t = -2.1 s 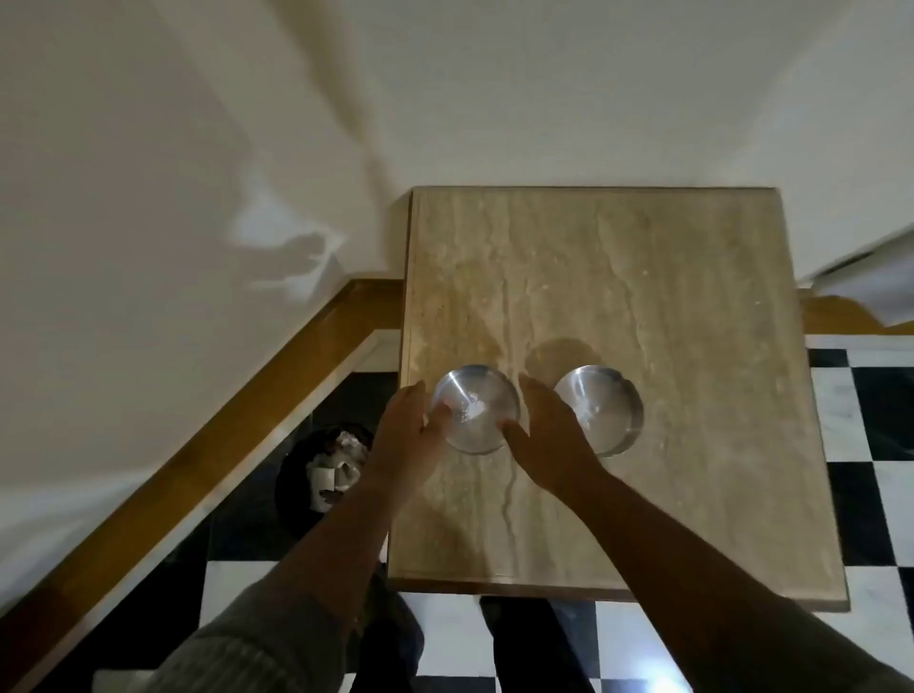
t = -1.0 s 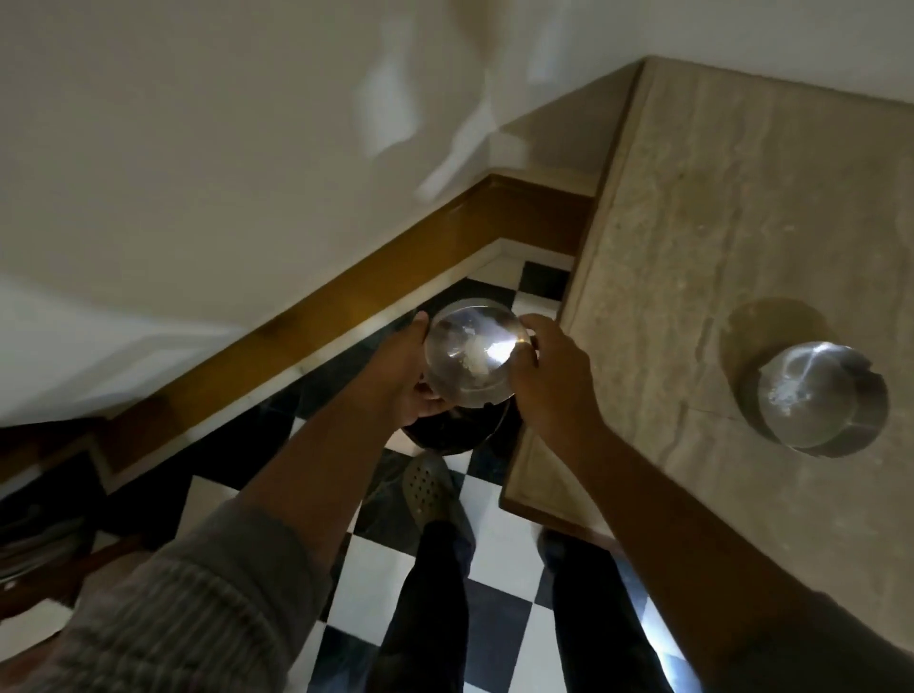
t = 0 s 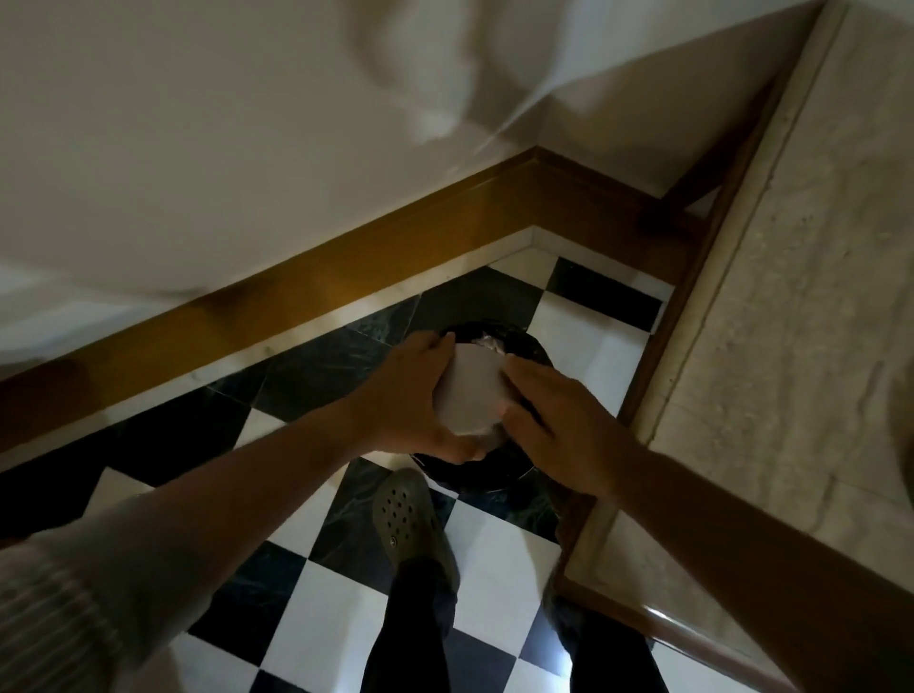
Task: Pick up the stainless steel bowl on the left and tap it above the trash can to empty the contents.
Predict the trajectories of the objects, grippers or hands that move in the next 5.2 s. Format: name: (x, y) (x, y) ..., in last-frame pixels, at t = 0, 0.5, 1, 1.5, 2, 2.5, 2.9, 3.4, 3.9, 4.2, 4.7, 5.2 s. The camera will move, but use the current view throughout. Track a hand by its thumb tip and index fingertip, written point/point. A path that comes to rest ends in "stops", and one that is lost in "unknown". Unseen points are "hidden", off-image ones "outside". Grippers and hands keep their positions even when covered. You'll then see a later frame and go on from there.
stainless steel bowl: (470, 390) (482, 395) (484, 399) (488, 398) (485, 408) (489, 396) (490, 385) (483, 381) (480, 401) (486, 398) (492, 389) (501, 400)
left hand: (477, 457)/(459, 334) (488, 465)/(484, 333) (485, 464)/(491, 338) (478, 465)/(498, 338) (476, 471)/(492, 349) (482, 459)/(495, 338) (481, 452)/(490, 331) (475, 446)/(480, 328) (477, 465)/(486, 346) (482, 464)/(487, 343) (493, 455)/(490, 333) (492, 470)/(496, 349)
right hand: (496, 398)/(500, 355) (480, 497)/(506, 365) (469, 528)/(494, 394) (463, 541)/(484, 413) (474, 543)/(487, 409) (484, 538)/(487, 398) (476, 520)/(490, 381) (463, 521)/(476, 387) (458, 530)/(478, 390) (458, 537)/(482, 396) (448, 533)/(479, 386) (469, 549)/(475, 397)

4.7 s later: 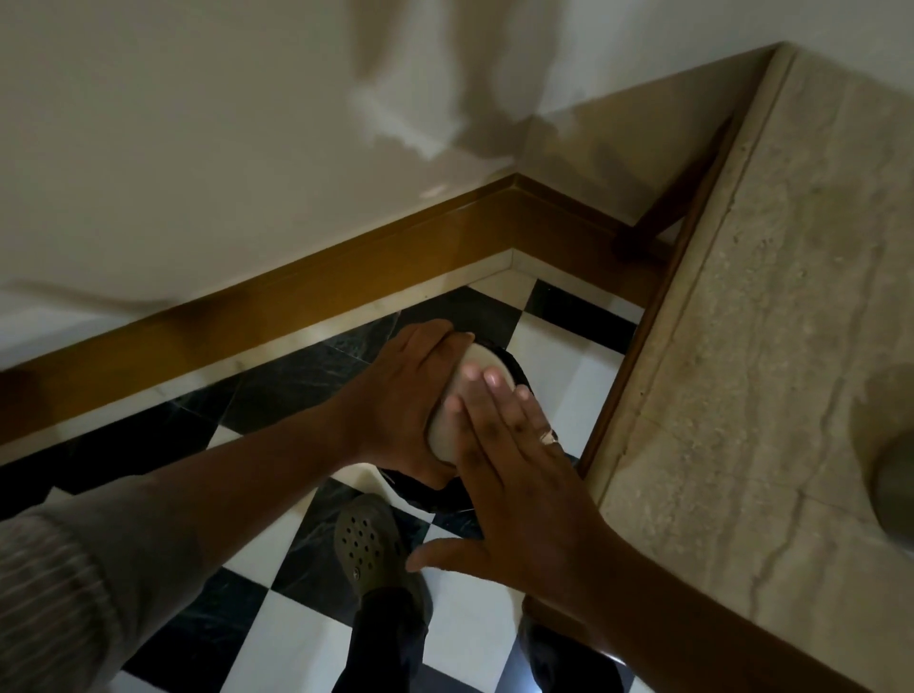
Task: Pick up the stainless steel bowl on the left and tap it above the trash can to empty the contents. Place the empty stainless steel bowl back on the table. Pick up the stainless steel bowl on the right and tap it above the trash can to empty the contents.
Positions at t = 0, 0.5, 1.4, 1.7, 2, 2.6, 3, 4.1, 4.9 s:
stainless steel bowl: (464, 402) (473, 412) (487, 380) (574, 379) (752, 441) (803, 450) (783, 446) stops
stainless steel bowl: (897, 489) (897, 489) (897, 489) (897, 489) (897, 489) (897, 489) (854, 476) (710, 409) (445, 411)
left hand: (464, 471)/(464, 346) (463, 487)/(470, 362) (432, 340)/(444, 351) (495, 345)/(519, 333) (695, 382)/(704, 368) (753, 401)/(856, 417) outside (831, 335)/(840, 359) (418, 347)/(445, 407)
right hand: (413, 553)/(451, 398) (436, 571)/(447, 410) (533, 370)/(521, 378) (647, 370)/(619, 403) (818, 454)/(786, 491) (830, 472)/(799, 484) outside outside (520, 352)/(498, 367)

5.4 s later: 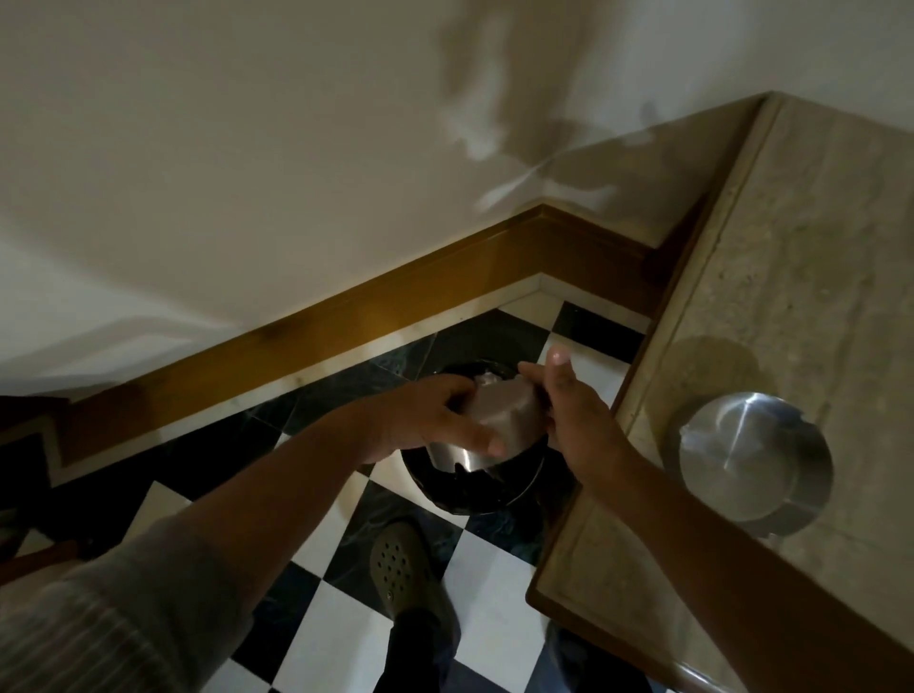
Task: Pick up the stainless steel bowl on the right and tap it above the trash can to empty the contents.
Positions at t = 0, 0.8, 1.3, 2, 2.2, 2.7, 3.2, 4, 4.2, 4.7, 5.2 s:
stainless steel bowl: (488, 423) (487, 421) (497, 428) (500, 413) (494, 417) (488, 426) (490, 423) (489, 432) (490, 426) (482, 420) (577, 404)
left hand: (500, 451)/(502, 411) (495, 478)/(484, 366) (496, 483)/(472, 374) (497, 476)/(468, 367) (493, 475)/(470, 365) (488, 487)/(478, 376) (493, 485)/(478, 373) (489, 496)/(470, 380) (492, 490)/(477, 372) (428, 394)/(444, 403) (530, 388)/(556, 374)
right hand: (558, 349)/(510, 361) (448, 516)/(481, 398) (444, 557)/(464, 419) (448, 541)/(476, 415) (449, 544)/(470, 418) (462, 542)/(481, 415) (462, 548)/(482, 420) (503, 522)/(489, 435) (508, 500)/(494, 430) (527, 417)/(516, 432) (683, 393)/(657, 418)

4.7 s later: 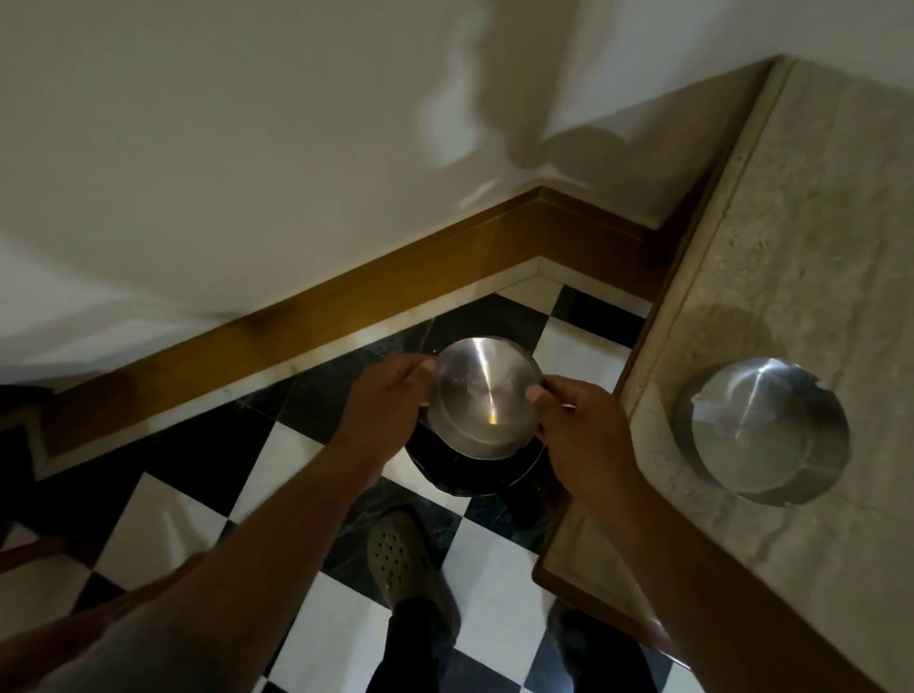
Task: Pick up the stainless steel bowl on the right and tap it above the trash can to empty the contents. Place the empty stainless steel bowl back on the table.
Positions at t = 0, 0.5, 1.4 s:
stainless steel bowl: (484, 397) (612, 375) outside
left hand: (430, 366)/(447, 375) (540, 352)/(567, 336) outside
right hand: (533, 388)/(522, 403) (698, 356)/(671, 383) outside

